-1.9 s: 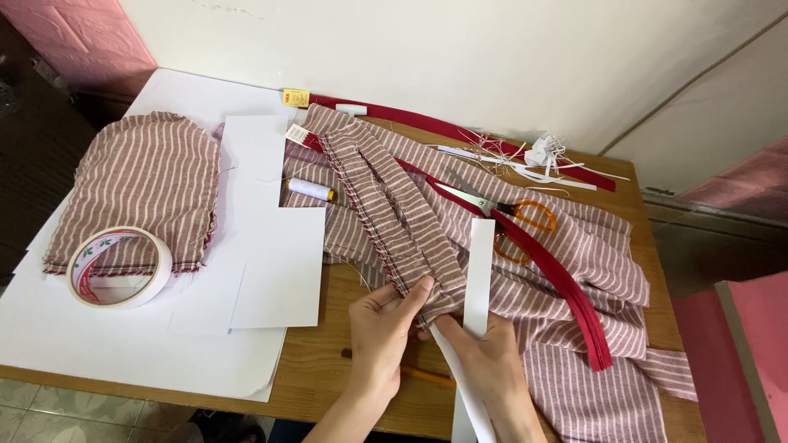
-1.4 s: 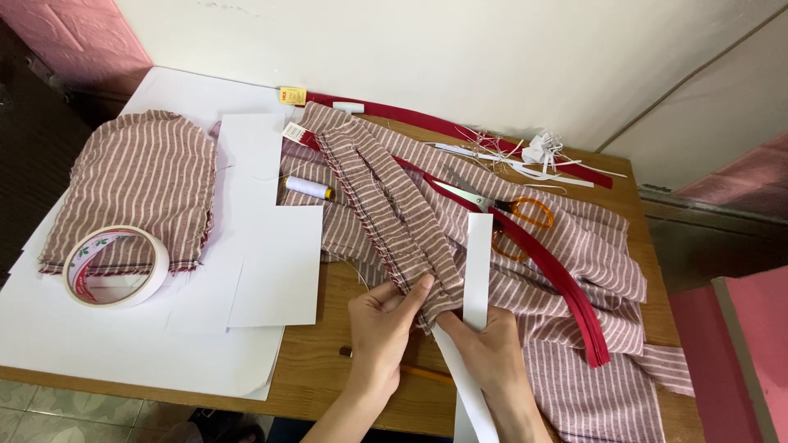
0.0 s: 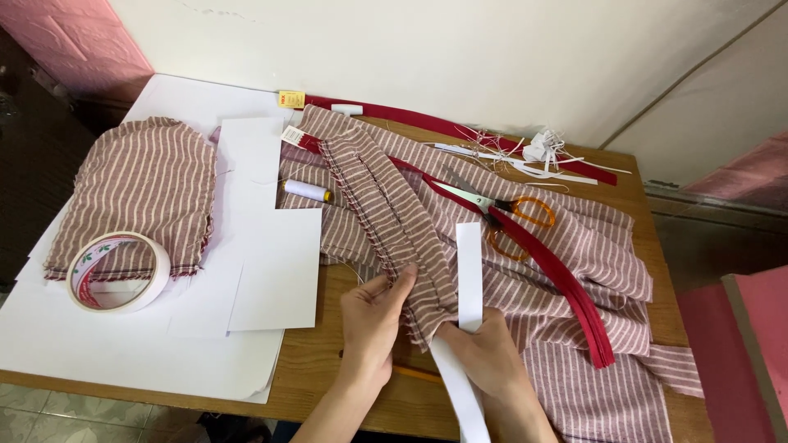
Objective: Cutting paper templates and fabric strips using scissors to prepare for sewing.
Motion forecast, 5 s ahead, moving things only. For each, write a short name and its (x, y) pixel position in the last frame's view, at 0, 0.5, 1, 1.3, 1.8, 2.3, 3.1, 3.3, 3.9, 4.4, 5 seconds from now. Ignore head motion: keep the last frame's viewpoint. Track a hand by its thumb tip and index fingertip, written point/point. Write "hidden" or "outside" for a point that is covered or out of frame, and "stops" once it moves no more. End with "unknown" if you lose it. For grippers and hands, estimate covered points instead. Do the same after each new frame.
white slotted paper template: (461, 386) (457, 387) (465, 388) (460, 388) (462, 386) (451, 386) (506, 373) (499, 370) (483, 367) (502, 304) (484, 271)
left hand: (413, 273)/(405, 289) (418, 277)/(419, 273) (422, 275)/(422, 275) (423, 277)/(422, 274) (409, 266)/(407, 285) (400, 264)/(402, 263) (415, 264)/(411, 266) (412, 261)/(411, 265) (402, 254)/(401, 251) (419, 264)/(398, 284) (437, 282)/(426, 264)
right hand: (426, 324)/(430, 337) (427, 324)/(430, 338) (438, 322)/(434, 333) (428, 316)/(418, 311) (428, 322)/(422, 329) (426, 340)/(426, 333) (428, 277)/(429, 259) (418, 287)/(415, 274) (436, 287)/(443, 268) (448, 328)/(442, 349) (442, 332)/(462, 276)

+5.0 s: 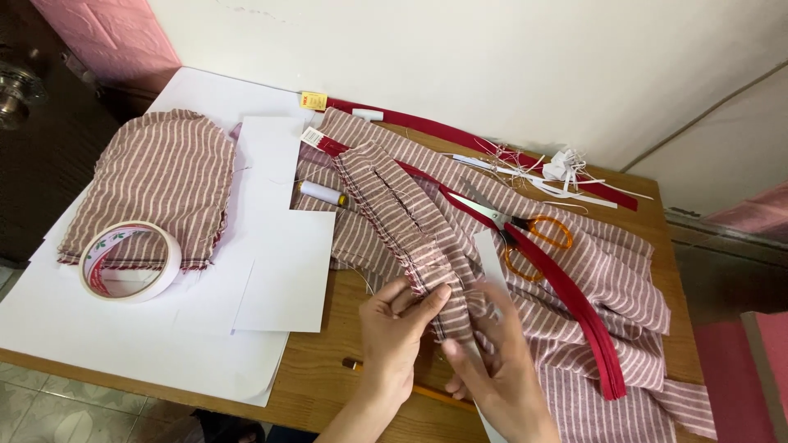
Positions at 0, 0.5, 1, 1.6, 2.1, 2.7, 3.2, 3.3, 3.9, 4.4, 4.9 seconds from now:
white slotted paper template: (495, 289) (503, 305) (505, 306) (522, 371) (527, 383) (517, 381) (469, 412) (468, 413) (471, 414) (467, 413) (462, 415)
left hand: (447, 297)/(436, 277) (448, 294)/(414, 334) (439, 287)/(434, 304) (435, 286)/(399, 324) (420, 279)/(392, 321) (419, 279)/(420, 307) (428, 284)/(399, 323) (429, 283)/(392, 324) (426, 279)/(423, 293) (435, 285)/(436, 286) (429, 286)/(424, 314)
right hand: (448, 348)/(472, 292) (443, 320)/(441, 326) (442, 322)/(433, 321) (434, 313)/(426, 317) (435, 319)/(437, 311) (421, 312)/(419, 312) (424, 300)/(417, 295) (426, 301)/(427, 288) (427, 304)/(422, 318) (430, 299)/(421, 293) (431, 300)/(445, 290)

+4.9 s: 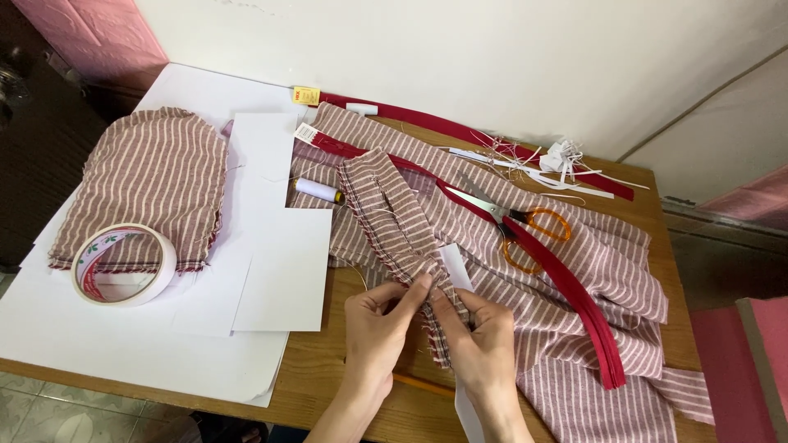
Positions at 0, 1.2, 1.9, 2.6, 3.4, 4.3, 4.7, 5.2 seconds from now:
left hand: (431, 282)/(427, 309) (419, 271)/(407, 311) (420, 274)/(420, 295) (409, 265)/(398, 312) (420, 271)/(412, 311) (406, 269)/(403, 293) (402, 251)/(401, 266) (403, 250)/(399, 270)
right hand: (433, 295)/(446, 284) (420, 299)/(410, 315) (419, 294)/(409, 312) (421, 297)/(422, 327) (424, 296)/(424, 327) (420, 310)/(423, 301) (428, 337)/(426, 347) (443, 340)/(448, 329)

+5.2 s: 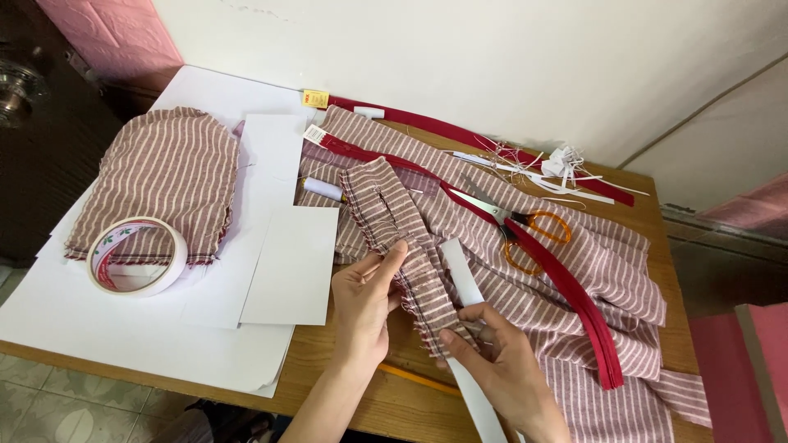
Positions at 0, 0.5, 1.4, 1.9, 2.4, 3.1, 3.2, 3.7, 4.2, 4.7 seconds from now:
striped fabric strip with slit: (405, 252) (405, 253) (399, 253) (401, 259) (396, 262) (394, 247) (396, 250) (401, 264) (393, 259) (389, 258)
white slotted paper template: (478, 400) (488, 402) (519, 397) (626, 371) (774, 114) (457, 225) stops
left hand: (406, 248)/(401, 267) (391, 244)/(394, 252) (379, 239)/(384, 245) (417, 304)/(408, 261) (392, 286)/(407, 284) (422, 287)/(401, 252) (422, 292)/(413, 264) (426, 334)/(425, 321) (421, 332)/(407, 321) (407, 332)/(402, 328)
right hand: (443, 337)/(448, 327) (442, 363)/(456, 304) outside/(559, 410) (711, 380)/(710, 345) outside (431, 336)/(436, 303) (444, 325)/(444, 302) (443, 333)/(442, 322) (445, 324)/(440, 297) (430, 332)/(438, 325)

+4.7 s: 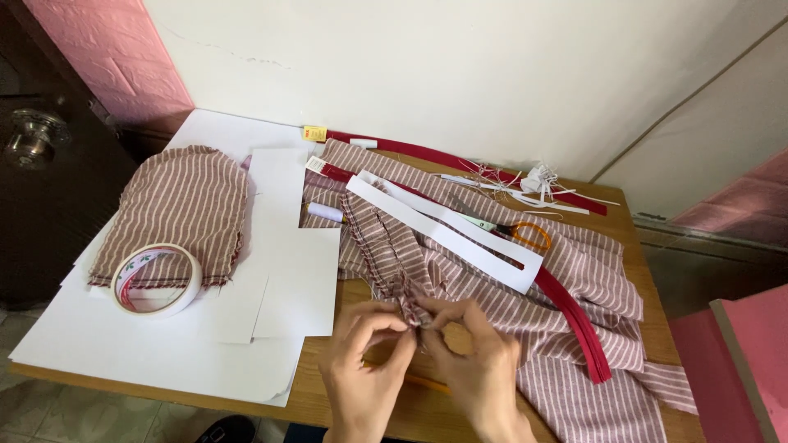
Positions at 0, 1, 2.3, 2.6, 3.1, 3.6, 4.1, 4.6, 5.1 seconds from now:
striped fabric strip with slit: (389, 261) (394, 265) (389, 277) (393, 276) (490, 229) (496, 164) (483, 175) (458, 186) (413, 186)
left hand: (409, 326)/(405, 321) (412, 338)/(403, 321) (402, 327)/(399, 336) (418, 345)/(407, 326) (413, 295)/(371, 237) (365, 235)/(361, 211) (343, 198)/(348, 197) (342, 159)/(350, 157) (306, 146)/(314, 147)
right hand: (429, 327)/(436, 318) (429, 335)/(430, 302) (424, 326)/(413, 321) (427, 326)/(423, 301) (525, 254)/(503, 257) (639, 87)/(636, 90) (636, 165)/(604, 159) (588, 219)/(564, 203) (545, 221)/(529, 212)

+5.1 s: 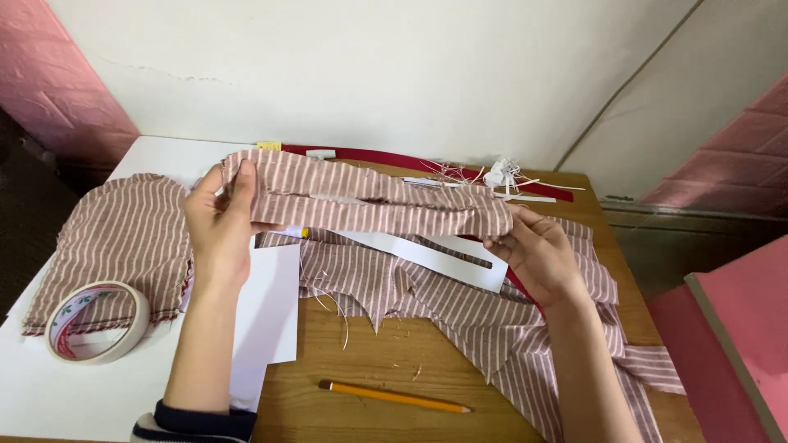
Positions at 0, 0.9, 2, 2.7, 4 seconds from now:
striped fabric strip with slit: (367, 197) (360, 228) (363, 211) (340, 256) (328, 269)
left hand: (246, 167)/(257, 167) (303, 204)/(288, 182) (255, 177)/(244, 178) (392, 294)/(390, 275) (377, 312)/(376, 294)
right hand: (508, 219)/(491, 211) (471, 248)/(461, 231) (474, 225)/(472, 219) (410, 286)/(399, 264) (388, 321)/(391, 311)

